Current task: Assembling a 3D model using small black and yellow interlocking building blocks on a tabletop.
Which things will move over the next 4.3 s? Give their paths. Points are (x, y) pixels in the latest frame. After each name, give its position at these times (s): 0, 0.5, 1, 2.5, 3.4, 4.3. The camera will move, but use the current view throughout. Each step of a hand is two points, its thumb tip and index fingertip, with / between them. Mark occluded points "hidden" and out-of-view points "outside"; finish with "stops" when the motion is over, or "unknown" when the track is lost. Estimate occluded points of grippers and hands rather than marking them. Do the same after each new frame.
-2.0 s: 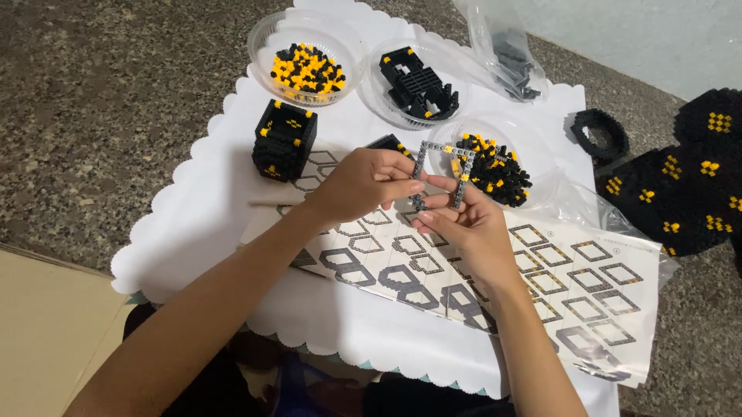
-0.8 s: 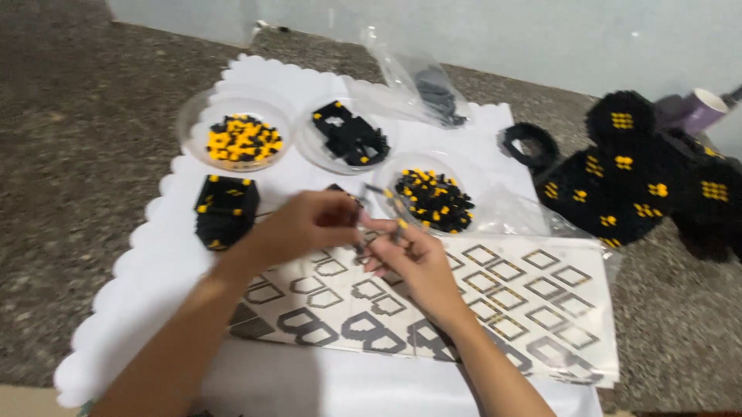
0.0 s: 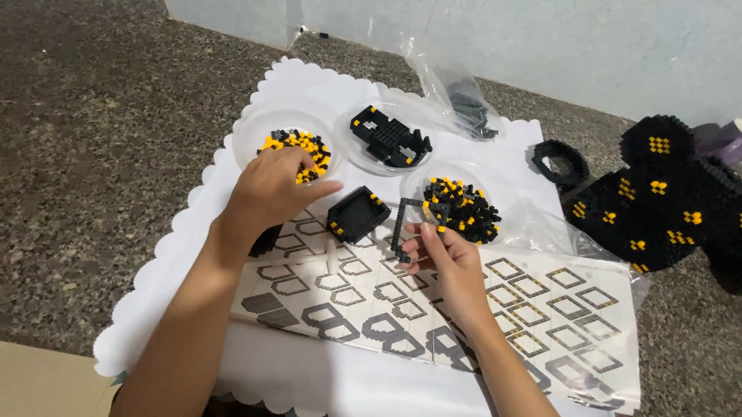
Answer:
U-shaped black and yellow block frame: (419, 226) (419, 224) (418, 223) (433, 210) (437, 210) (444, 218)
left hand: (335, 186)/(310, 167) (321, 196)/(318, 165) (312, 191)/(320, 166) (320, 186)/(325, 172) (315, 178)/(320, 172) (396, 221)/(405, 221)
right hand: (425, 226)/(407, 233) (425, 227)/(408, 232) (429, 224)/(406, 231) (458, 231)/(448, 218) (451, 224)/(447, 222) (445, 225)/(439, 209)

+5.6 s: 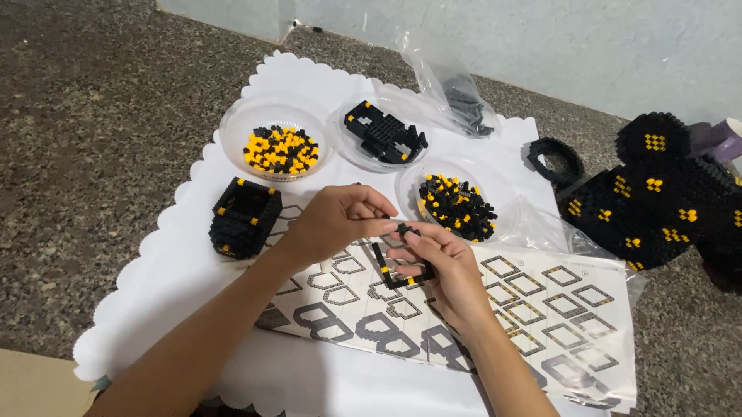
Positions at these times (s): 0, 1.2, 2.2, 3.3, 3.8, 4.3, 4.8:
small black block: (400, 228) (401, 232) (403, 234) (405, 233) (403, 233) (404, 236) (400, 244)
left hand: (385, 227)/(391, 214) (390, 229)/(400, 224) (390, 229)/(400, 223) (391, 231)/(396, 225) (392, 233)/(396, 227) (388, 233)/(394, 229) (388, 248)/(394, 244)

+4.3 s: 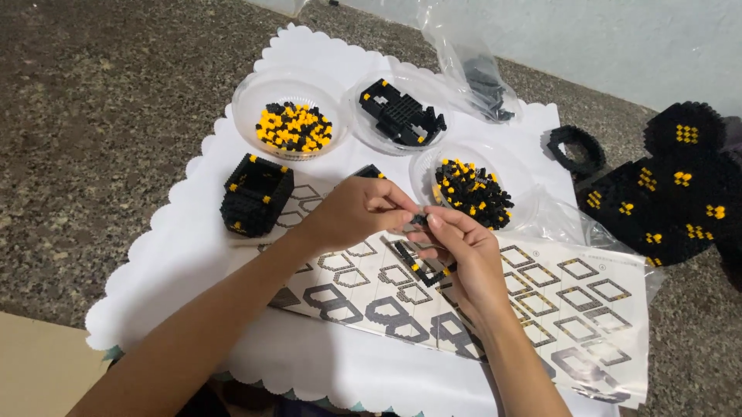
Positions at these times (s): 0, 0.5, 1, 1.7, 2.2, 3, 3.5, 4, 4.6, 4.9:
small white plastic hammer: hidden hidden hidden (378, 230) (381, 245) (387, 247) (390, 239) (383, 239) (385, 235) (390, 232)
left hand: (403, 217)/(409, 212) (402, 232)/(408, 228) (403, 233)/(403, 223) (352, 251)/(357, 238) (363, 256)/(362, 251) (372, 257)/(372, 247) (367, 253)/(371, 241) (370, 245)/(368, 243) (367, 241)/(372, 237) (372, 246)/(371, 233)
right hand: (432, 219)/(423, 212) (427, 221)/(419, 222) (419, 222)/(416, 220) (380, 296)/(392, 227) (381, 294)/(392, 217) (388, 301)/(399, 213) (410, 291)/(412, 225) (408, 297)/(408, 228) (414, 290)/(410, 223) (412, 290)/(412, 221)

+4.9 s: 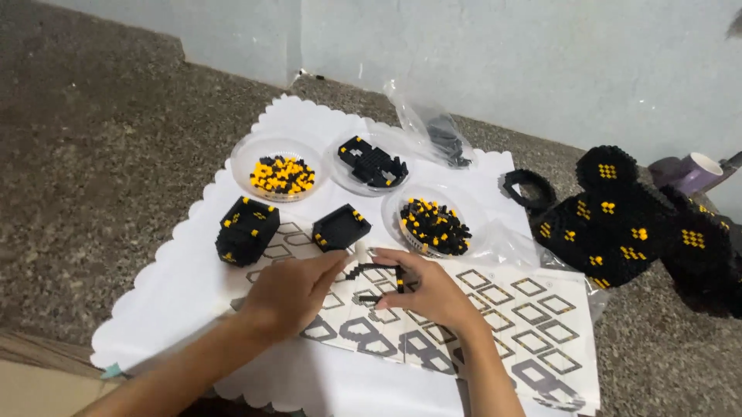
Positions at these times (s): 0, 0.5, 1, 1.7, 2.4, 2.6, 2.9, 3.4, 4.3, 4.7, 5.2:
U-shaped black and yellow block frame: (380, 281) (382, 281) (379, 281) (377, 281) (362, 277) (368, 266) (376, 212) (380, 216) (383, 221) (388, 200) (381, 184)
small white plastic hammer: (356, 255) (353, 268) (350, 249) (341, 266) hidden hidden hidden hidden hidden hidden hidden
left hand: (339, 266)/(341, 258) (338, 273)/(340, 270) (339, 262)/(335, 255) (329, 274)/(325, 272) (329, 255)/(331, 245) (354, 251)/(355, 244) (352, 223)/(355, 214) (360, 234)/(362, 225) (364, 250)/(363, 234) (361, 229)/(365, 208) (366, 204)/(363, 195)
right hand: (376, 304)/(376, 247) (372, 308)/(374, 251) (371, 309)/(375, 252) (369, 306)/(372, 250) (360, 303)/(353, 249) (372, 294)/(368, 237) (397, 249)/(422, 206) (383, 252)/(373, 249) (377, 258)/(375, 260) (379, 254)/(378, 247) (466, 209)/(466, 210)

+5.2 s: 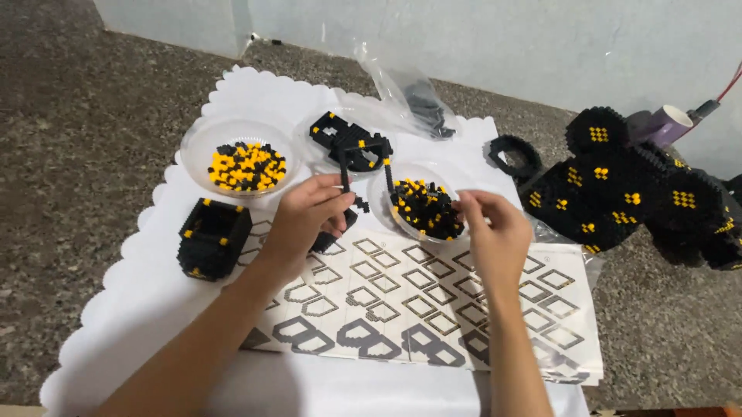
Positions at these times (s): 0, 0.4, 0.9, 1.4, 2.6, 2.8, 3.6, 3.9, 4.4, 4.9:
left hand: (351, 197)/(345, 185) (349, 186)/(342, 178) (351, 189)/(341, 178) (346, 191)/(349, 176) (359, 206)/(355, 187) stops
right hand: (463, 193)/(463, 193) (416, 215)/(406, 200) (419, 213)/(408, 196) (429, 201)/(423, 194) (375, 219)/(385, 202) (377, 219)/(386, 201) (377, 219)/(383, 204) stops

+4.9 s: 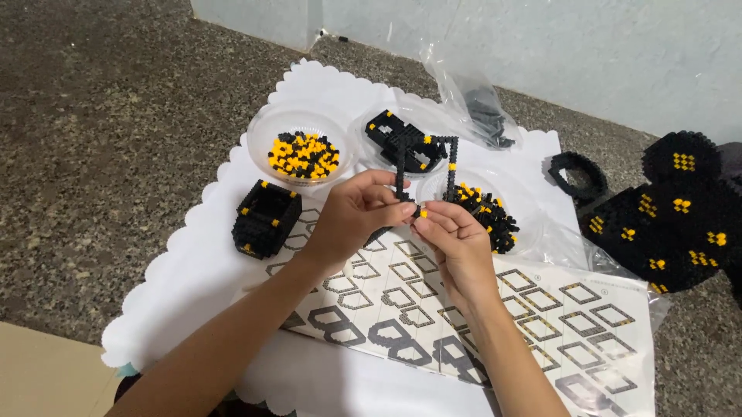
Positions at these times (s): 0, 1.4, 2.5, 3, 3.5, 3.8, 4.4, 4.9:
U-shaped black and yellow block frame: (425, 169) (427, 170) (427, 171) (424, 190) (403, 286) stops
small white plastic hammer: hidden hidden hidden (347, 267) (347, 267) (347, 267) (366, 268) (373, 256)
small yellow and black block piece: (422, 213) (421, 215) (423, 213) (410, 228) (367, 286) stops
left hand: (412, 208)/(407, 188) (409, 208)/(405, 188) (407, 211)/(400, 197) (407, 216)/(404, 201) (372, 277)/(377, 258) (329, 272)/(329, 254) (348, 284)/(355, 277) (357, 276)/(364, 266)
right hand: (422, 225)/(428, 206) (420, 227)/(428, 207) (421, 221)/(433, 201) (457, 202)/(454, 184) (395, 262)/(392, 248) (383, 283)/(370, 266) (380, 278)/(372, 260) (384, 282)/(376, 260)

